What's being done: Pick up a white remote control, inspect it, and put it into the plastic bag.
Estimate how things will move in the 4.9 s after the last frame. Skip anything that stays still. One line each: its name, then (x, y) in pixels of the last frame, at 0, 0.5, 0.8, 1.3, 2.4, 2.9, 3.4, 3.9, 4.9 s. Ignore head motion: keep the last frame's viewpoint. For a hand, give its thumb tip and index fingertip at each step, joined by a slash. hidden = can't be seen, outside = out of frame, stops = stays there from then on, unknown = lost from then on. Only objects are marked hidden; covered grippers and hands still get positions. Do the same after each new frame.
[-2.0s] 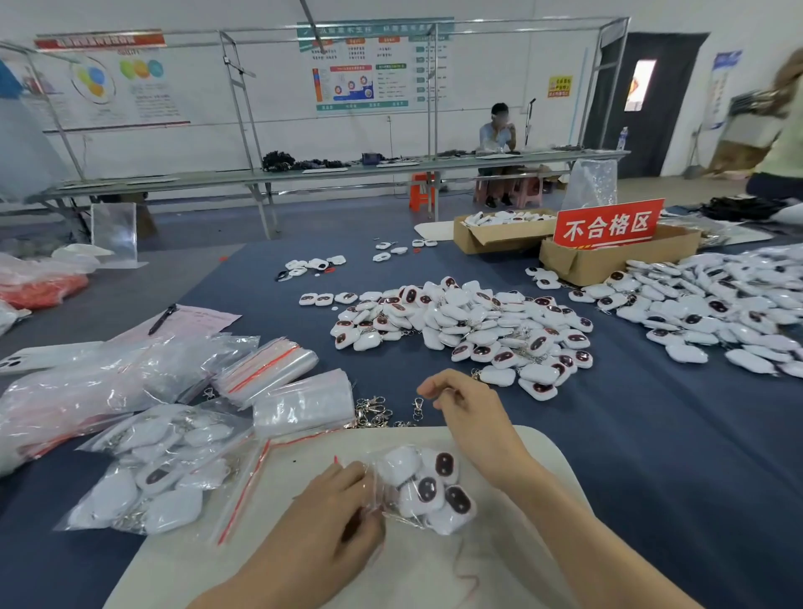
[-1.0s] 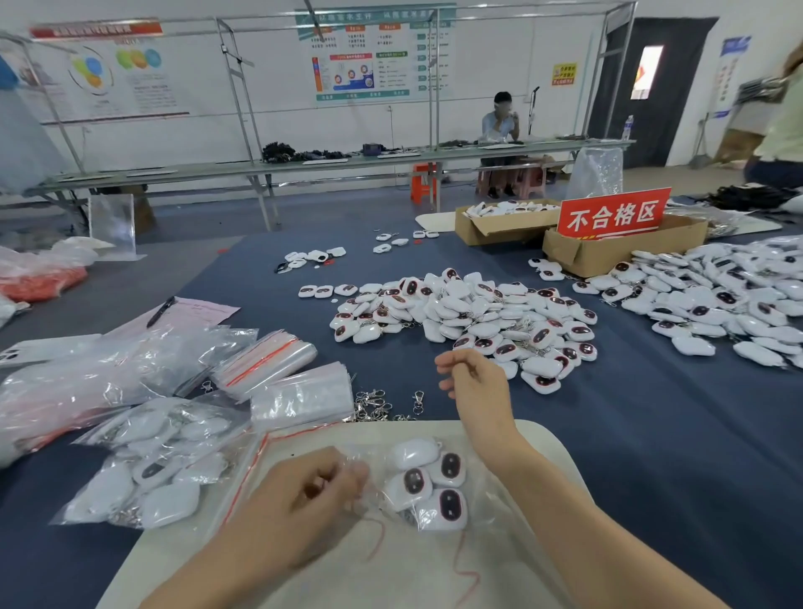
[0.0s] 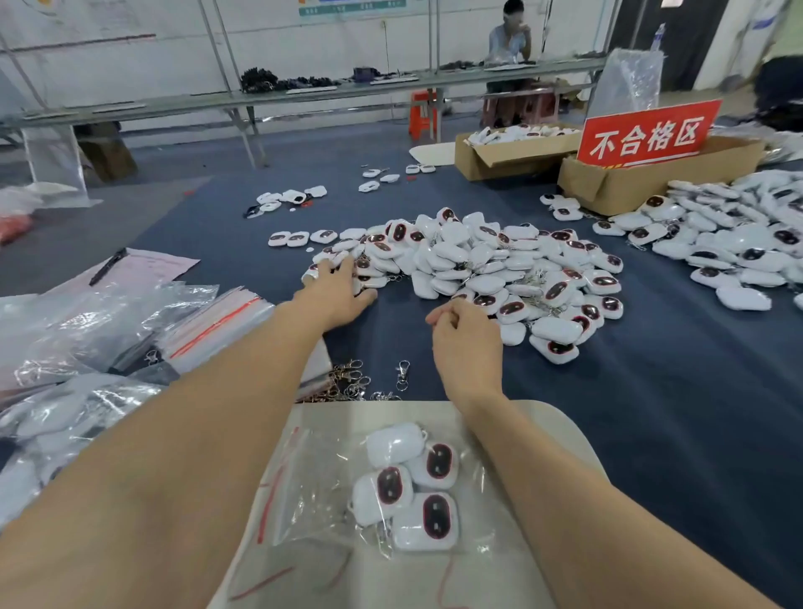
white keychain remote: (351, 286) (355, 315) (368, 321) (387, 327) (391, 316) stops
left hand: (373, 293)/(350, 260) (360, 315)/(365, 307) (369, 292)/(381, 290) (365, 307)/(381, 300) (381, 306)/(397, 304) (377, 307)/(393, 309) (377, 306)/(394, 306) (377, 304)/(394, 300) (384, 309)/(397, 303)
right hand: (455, 321)/(427, 320) (456, 322)/(425, 323) (446, 320)/(417, 321) (386, 326)/(377, 311) (399, 305)/(388, 293) (396, 308)/(385, 305) (398, 309)/(385, 308) (397, 310)/(385, 311) (398, 306)/(387, 301)

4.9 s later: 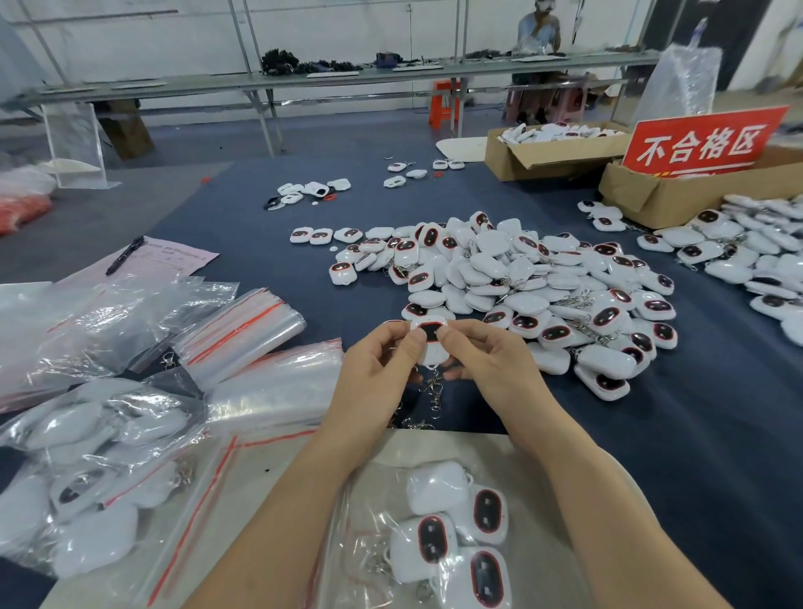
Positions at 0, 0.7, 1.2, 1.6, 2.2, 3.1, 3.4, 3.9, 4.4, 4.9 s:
white keychain remote: (430, 342) (429, 339) (424, 341) (431, 330) (417, 322) (419, 328) (421, 326) (412, 348) (319, 397) (288, 525)
left hand: (422, 329)/(437, 324) (434, 344)/(439, 326) (415, 353)/(432, 328) (413, 346)/(417, 315) (409, 334)/(416, 317) (404, 333)/(422, 321) (412, 336)/(429, 317) (415, 326)/(421, 321) (294, 376)/(306, 376) (257, 507)/(271, 513)
right hand: (436, 326)/(427, 322) (439, 329)/(427, 327) (429, 345)/(414, 314) (423, 355)/(438, 291) (438, 345)/(430, 292) (438, 334)/(417, 322) (436, 325)/(428, 304) (429, 334)/(414, 309) (379, 414)/(338, 415) (337, 488)/(319, 505)

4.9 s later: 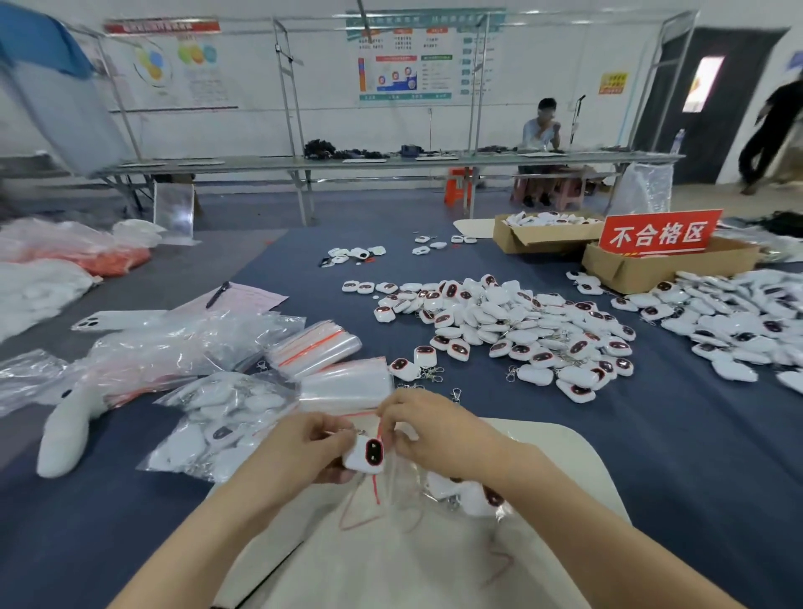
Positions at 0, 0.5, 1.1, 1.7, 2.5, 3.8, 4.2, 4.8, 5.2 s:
white keychain remote: (365, 453) (388, 440) (438, 492) stops
white keychain remote: (404, 369) (404, 369) (404, 369) (404, 369) (423, 352) (451, 354) (453, 354) (450, 358) (444, 364)
left hand: (348, 438)/(357, 443) (383, 459)/(403, 442) (404, 444)/(402, 471) (364, 401)/(365, 420) (428, 347)/(424, 345) (445, 361)/(453, 352) (437, 355)/(455, 350) (441, 348)/(456, 356) (440, 350)/(453, 359)
right hand: (394, 438)/(383, 447) (395, 420)/(387, 428) (446, 409)/(417, 402) (461, 405)/(436, 403) (472, 367)/(456, 362) (458, 362)/(452, 351) (458, 361)/(454, 347) (458, 364)/(448, 354) (454, 368)/(443, 356)

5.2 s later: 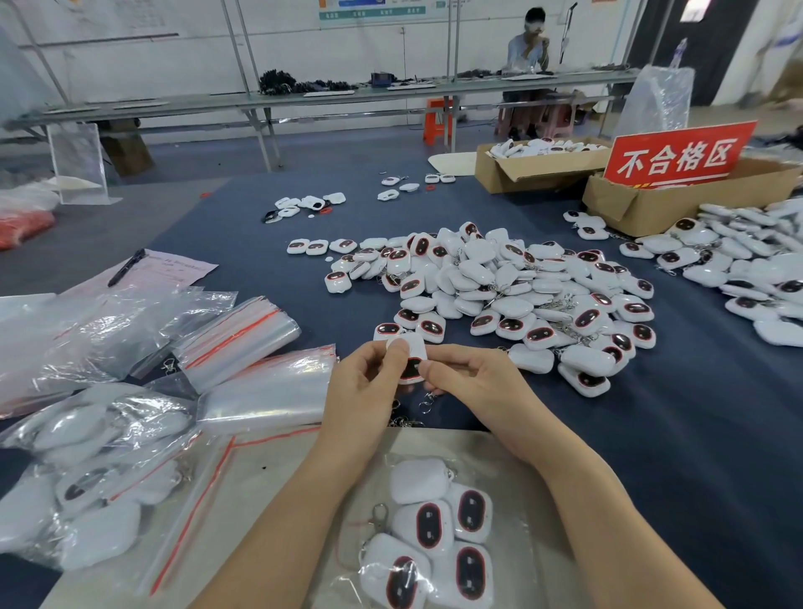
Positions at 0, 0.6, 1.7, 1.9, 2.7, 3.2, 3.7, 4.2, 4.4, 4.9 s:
clear zip bag with red strip: (420, 525) (420, 525) (420, 525) (420, 525) (420, 525) (420, 525) (420, 525) (420, 525) (420, 525) (397, 527)
white keychain remote: (406, 357) (414, 348) (422, 349) (423, 347) (425, 353) (421, 351) (421, 356) (333, 369) (262, 454) (256, 485)
left hand: (400, 338)/(419, 350) (408, 342)/(419, 345) (416, 365)/(414, 347) (418, 364)/(414, 346) (412, 367)/(409, 317) (395, 349)/(411, 335) (400, 346)/(430, 351) (322, 373)/(316, 347) (247, 442)/(248, 417) (239, 466)/(248, 435)
right hand: (420, 364)/(404, 349) (429, 351)/(419, 336) (449, 348)/(441, 310) (448, 344)/(439, 310) (428, 367)/(418, 339) (434, 344)/(411, 353) (434, 336)/(430, 365) (436, 346)/(427, 330) (357, 408)/(328, 402) (333, 457)/(307, 467)

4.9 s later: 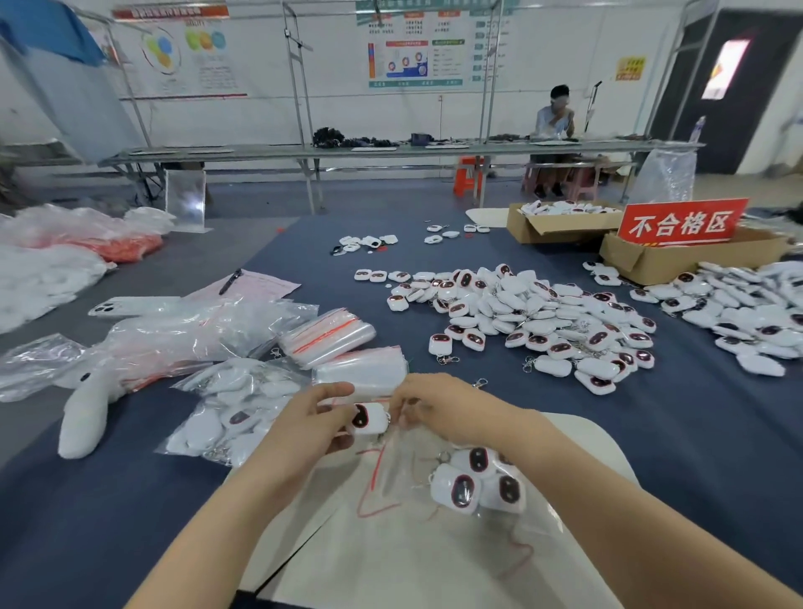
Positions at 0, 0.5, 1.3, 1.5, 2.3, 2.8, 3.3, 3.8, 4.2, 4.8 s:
white keychain remote: (366, 418) (357, 404) (414, 440) (421, 448) stops
left hand: (352, 408)/(356, 390) (353, 405)/(356, 385) (396, 427)/(411, 425) (403, 407)/(422, 417) (382, 420)/(389, 442) (416, 350)/(416, 348) (481, 346)/(475, 316) (478, 342)/(465, 330) (461, 358)/(463, 339) (453, 337)/(457, 331)
right hand: (408, 416)/(390, 420) (411, 400)/(398, 406) (391, 389)/(386, 391) (388, 392)/(383, 393) (471, 385)/(455, 379) (504, 360)/(490, 352) (493, 349)/(484, 326) (488, 348)/(477, 335) (472, 359)/(466, 328) (464, 338)/(467, 311)

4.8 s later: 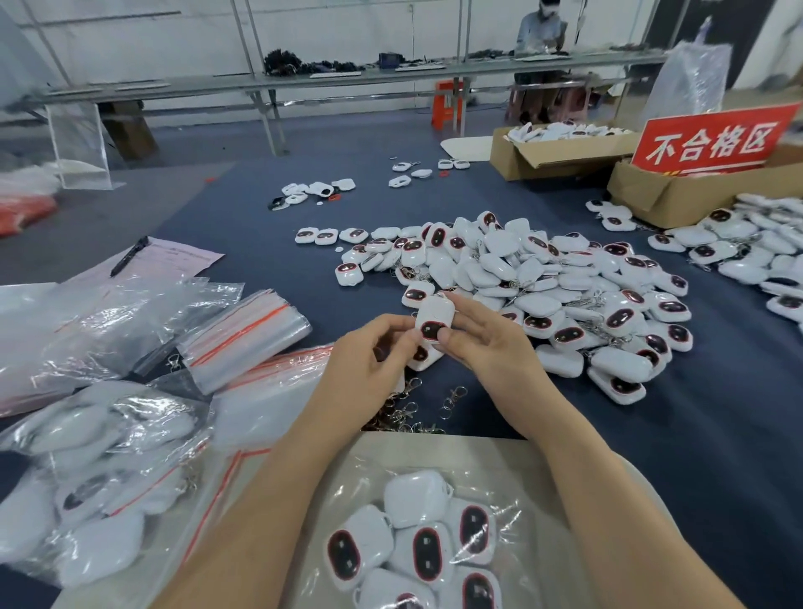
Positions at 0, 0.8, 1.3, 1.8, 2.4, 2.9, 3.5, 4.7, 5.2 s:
white keychain remote: (434, 318) (422, 326) (423, 324) (425, 325) (426, 325) (425, 324) (413, 340) hidden hidden
left hand: (417, 331)/(423, 321) (412, 332)/(422, 343) (414, 329)/(426, 336) (411, 326)/(427, 339) (399, 315)/(422, 348) (400, 316)/(420, 351) (413, 322)/(421, 330) (588, 110)/(597, 117) (435, 369)/(436, 328)
right hand: (434, 331)/(436, 292) (435, 329)/(423, 298) (433, 328)/(424, 296) (433, 331)/(424, 301) (431, 329)/(425, 302) (429, 328)/(425, 299) (423, 343)/(411, 310) (639, 222)/(628, 195) (456, 326)/(436, 312)

